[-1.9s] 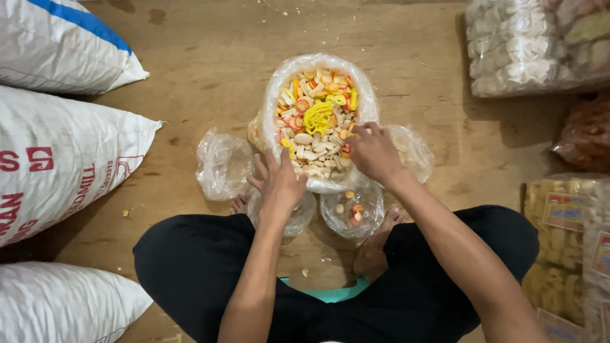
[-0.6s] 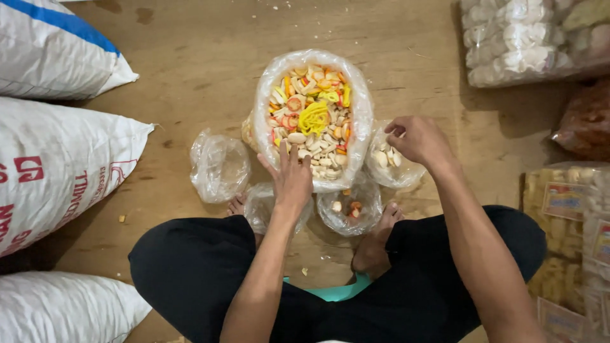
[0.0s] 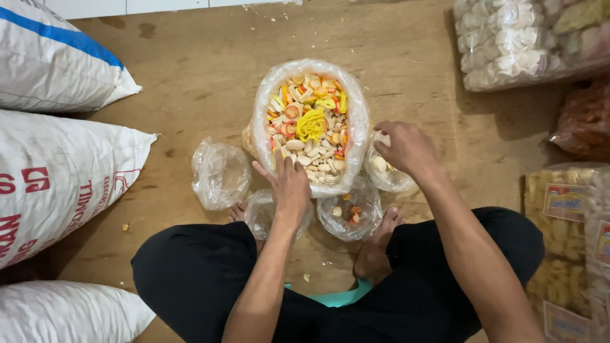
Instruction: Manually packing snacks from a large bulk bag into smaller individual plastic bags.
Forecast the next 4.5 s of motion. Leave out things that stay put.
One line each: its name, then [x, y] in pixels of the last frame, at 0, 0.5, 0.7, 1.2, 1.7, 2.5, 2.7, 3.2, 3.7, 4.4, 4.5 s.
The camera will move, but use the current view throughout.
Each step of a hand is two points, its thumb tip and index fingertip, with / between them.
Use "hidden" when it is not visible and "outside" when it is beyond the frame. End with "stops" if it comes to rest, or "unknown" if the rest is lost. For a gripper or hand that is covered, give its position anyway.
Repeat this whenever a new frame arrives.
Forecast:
white oval cracker: hidden hidden hidden [329, 158] [364, 146] hidden hidden hidden hidden hidden hidden
white oval cracker: hidden hidden hidden hidden hidden hidden hidden hidden hidden [345, 151] [363, 146]
left hand: [298, 176]/[299, 166] [292, 167]/[298, 160] [291, 166]/[296, 155] [323, 162]/[309, 151] [307, 171]/[300, 158] [321, 169]/[308, 160] [331, 169]/[315, 162] [316, 181]/[307, 175] [307, 181]/[303, 177] [324, 160]/[317, 151] [320, 162]/[313, 152]
right hand: [377, 145]/[376, 131] [355, 163]/[351, 154] [338, 183]/[335, 176] [325, 168]/[320, 153] [370, 156]/[372, 150] [351, 164]/[345, 150] [336, 165]/[323, 150] [385, 154]/[386, 149] [365, 153]/[363, 144] [349, 159]/[346, 145] [366, 153]/[366, 141]

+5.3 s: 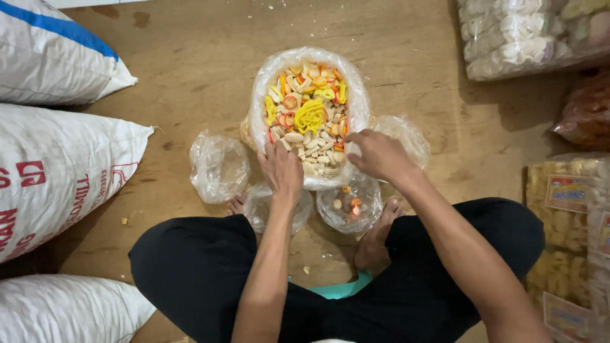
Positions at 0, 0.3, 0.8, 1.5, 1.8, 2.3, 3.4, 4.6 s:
white oval cracker: hidden hidden [323, 145] [328, 144] [367, 137] hidden hidden hidden
white oval cracker: hidden hidden hidden [323, 152] [322, 149] [340, 153] hidden hidden
left hand: [296, 161]/[294, 155] [300, 164]/[295, 158] [326, 155]/[317, 147] [328, 159]/[320, 143] [322, 155]/[315, 141] [339, 158]/[332, 144] [326, 152]/[322, 145] [295, 171]/[298, 169]
right hand: [349, 160]/[346, 147] [346, 161]/[346, 150] [334, 159]/[326, 138] [329, 155]/[325, 138] [366, 148]/[365, 137] [346, 162]/[341, 145] [331, 161]/[331, 153] [342, 147]/[335, 137]

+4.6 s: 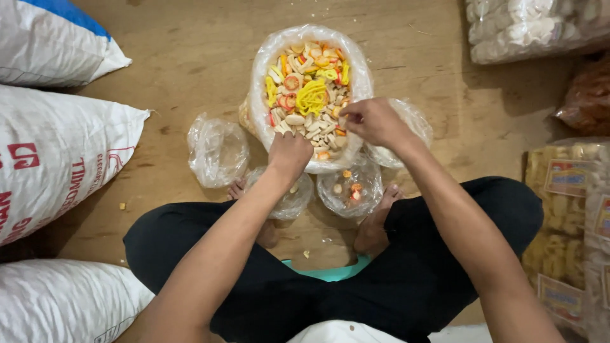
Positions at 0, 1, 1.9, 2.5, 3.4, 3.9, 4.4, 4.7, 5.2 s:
left hand: [299, 153]/[302, 152] [305, 144]/[308, 147] [315, 141]/[319, 139] [310, 141]/[310, 144] [308, 145]/[308, 148] [309, 147]/[310, 151] [317, 149]/[325, 154] [313, 148]/[316, 151] [350, 132]/[350, 122]
right hand: [348, 128]/[340, 119] [375, 138]/[366, 126] [390, 132]/[389, 128] [385, 151]/[380, 138] [387, 158]/[378, 146] [383, 158]/[376, 144] [383, 157]/[377, 143] [384, 153]/[376, 140] [371, 128]/[367, 123]

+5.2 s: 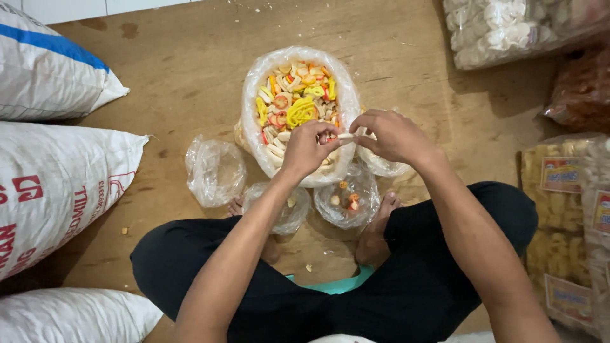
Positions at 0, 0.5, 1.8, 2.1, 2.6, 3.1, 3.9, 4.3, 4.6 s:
small clear plastic bag of white crackers: [383, 154] [383, 154] [383, 154] [394, 142] [415, 124] [401, 132] [396, 131] [391, 134] [391, 140]
left hand: [339, 144]/[338, 135] [301, 160]/[304, 159] [378, 200]/[374, 191] [383, 168]/[382, 157] [384, 147]/[385, 129] [386, 161]/[368, 132] [398, 164]/[377, 139] [398, 201]/[390, 169] [337, 183]/[341, 157]
right hand: [358, 140]/[354, 135] [398, 136]/[395, 123] [396, 144]/[400, 133] [401, 160]/[396, 140] [432, 143]/[429, 117] [416, 133]/[427, 114] [417, 142]/[409, 124] [402, 140]/[397, 120] [384, 137]/[378, 112]

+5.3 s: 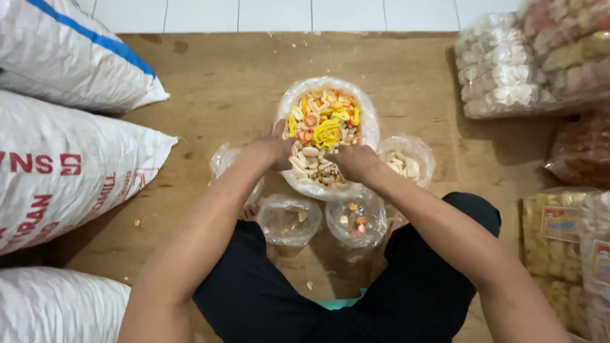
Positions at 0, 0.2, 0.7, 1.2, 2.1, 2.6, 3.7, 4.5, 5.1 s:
large yellow coiled cracker: [327, 133] [326, 131] [333, 135] [344, 141] stops
left hand: [292, 169]/[294, 140] [291, 159]/[292, 142] [294, 161]/[297, 153] [308, 163]/[311, 166] [301, 168]/[309, 158] [349, 157]/[348, 142] [307, 162]/[309, 166] [357, 138]/[352, 132] [342, 138]/[339, 137]
right hand: [342, 167]/[328, 162] [324, 154]/[306, 148] [319, 159]/[313, 157] [368, 159]/[367, 151] [405, 168]/[399, 150] [370, 160]/[365, 148] [402, 163]/[397, 155] [360, 148]/[362, 139] [406, 157]/[413, 154]

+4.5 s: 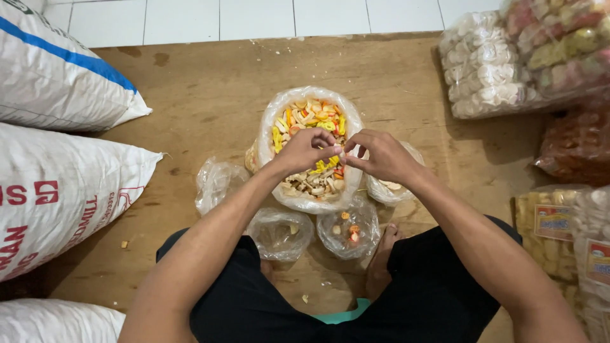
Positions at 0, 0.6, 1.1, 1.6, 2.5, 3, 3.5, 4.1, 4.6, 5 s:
white oval cracker: hidden hidden hidden hidden hidden hidden [324, 163] [341, 165] hidden hidden
left hand: [340, 151]/[335, 144] [326, 150]/[324, 149] [297, 177]/[296, 174] [294, 174]/[295, 180] [313, 176]/[317, 171] [326, 176]/[328, 171] [319, 166]/[332, 154] [336, 168]/[347, 152] [324, 171]/[331, 161] [310, 194]/[319, 194]
right hand: [344, 161]/[346, 152] [393, 166]/[400, 162] [379, 171]/[379, 162] [382, 178]/[379, 169] [344, 179]/[341, 167] [342, 179]/[342, 172] [394, 168]/[396, 163] [349, 171]/[346, 161] [383, 179]/[384, 175] [395, 175]/[393, 165]

